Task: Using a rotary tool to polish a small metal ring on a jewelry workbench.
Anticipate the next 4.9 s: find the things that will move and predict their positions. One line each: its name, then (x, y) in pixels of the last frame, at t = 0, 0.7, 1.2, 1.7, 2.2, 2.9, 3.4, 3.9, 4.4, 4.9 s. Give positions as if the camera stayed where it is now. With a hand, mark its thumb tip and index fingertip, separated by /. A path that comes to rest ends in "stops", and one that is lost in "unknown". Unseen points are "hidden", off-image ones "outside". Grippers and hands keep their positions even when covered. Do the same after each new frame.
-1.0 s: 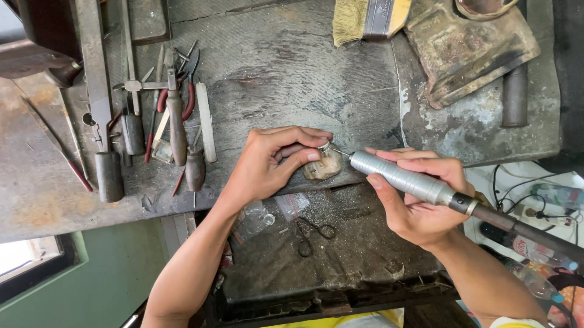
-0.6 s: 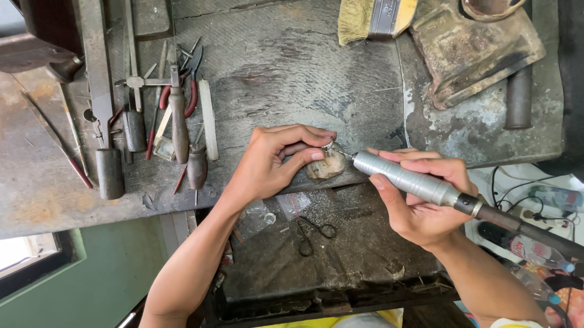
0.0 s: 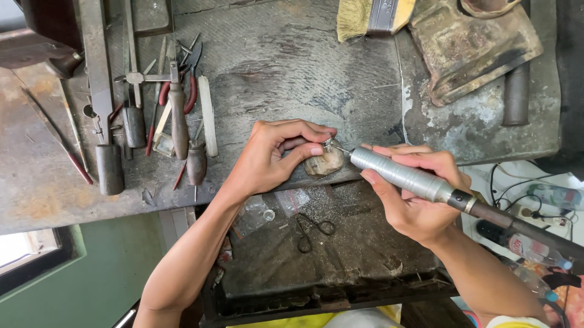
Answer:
small silver ring: (327, 141) (328, 141) (328, 142) (327, 139) (308, 139) (310, 189) (302, 193) (300, 208) (302, 210) (306, 211)
silver rotary tool handpiece: (403, 176) (403, 173) (403, 173) (437, 155) (408, 125) stops
wide yellow bristle brush: (376, 15) (376, 15) (376, 15) (376, 15) (376, 15) outside (371, 175) (341, 208) (341, 206) (353, 211)
left hand: (324, 149)/(324, 148) (324, 149)/(325, 146) (324, 150)/(326, 144) (319, 144)/(328, 140) (296, 136)/(301, 145) (295, 180)/(296, 196) (306, 208)/(304, 182) (300, 209)/(299, 188) (307, 212)/(302, 194) (312, 210)/(308, 189)
right hand: (367, 176)/(396, 162) (366, 173)/(396, 159) (370, 174)/(399, 156) (412, 153)/(458, 145) (466, 179)/(445, 137) (381, 27)/outside (380, 184)/(414, 157) (367, 206)/(361, 201) (368, 203)/(360, 195) (366, 210)/(371, 200)

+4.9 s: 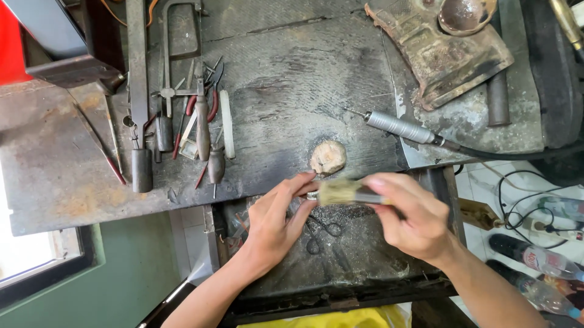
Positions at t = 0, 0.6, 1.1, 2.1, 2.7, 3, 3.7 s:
small silver ring: (312, 195) (307, 189) (306, 186) (310, 179) (315, 174) (317, 168) (333, 146)
silver rotary tool handpiece: (401, 128) (401, 128) (401, 128) (397, 129) (397, 128) (411, 134) (444, 201)
wide yellow bristle brush: (352, 193) (343, 179) (383, 62) (385, 55) stops
left hand: (317, 195)/(314, 175) (312, 194)/(299, 170) (312, 192)/(301, 174) (317, 186)/(307, 176) (323, 180)/(314, 174) (323, 177)/(313, 170) (335, 158)/(334, 145)
right hand: (365, 198)/(368, 184) (370, 183)/(361, 168) (393, 82)/(423, 41) (384, 144)/(387, 118) (378, 139)/(385, 116) (390, 140)/(401, 123) (414, 205)/(449, 180)

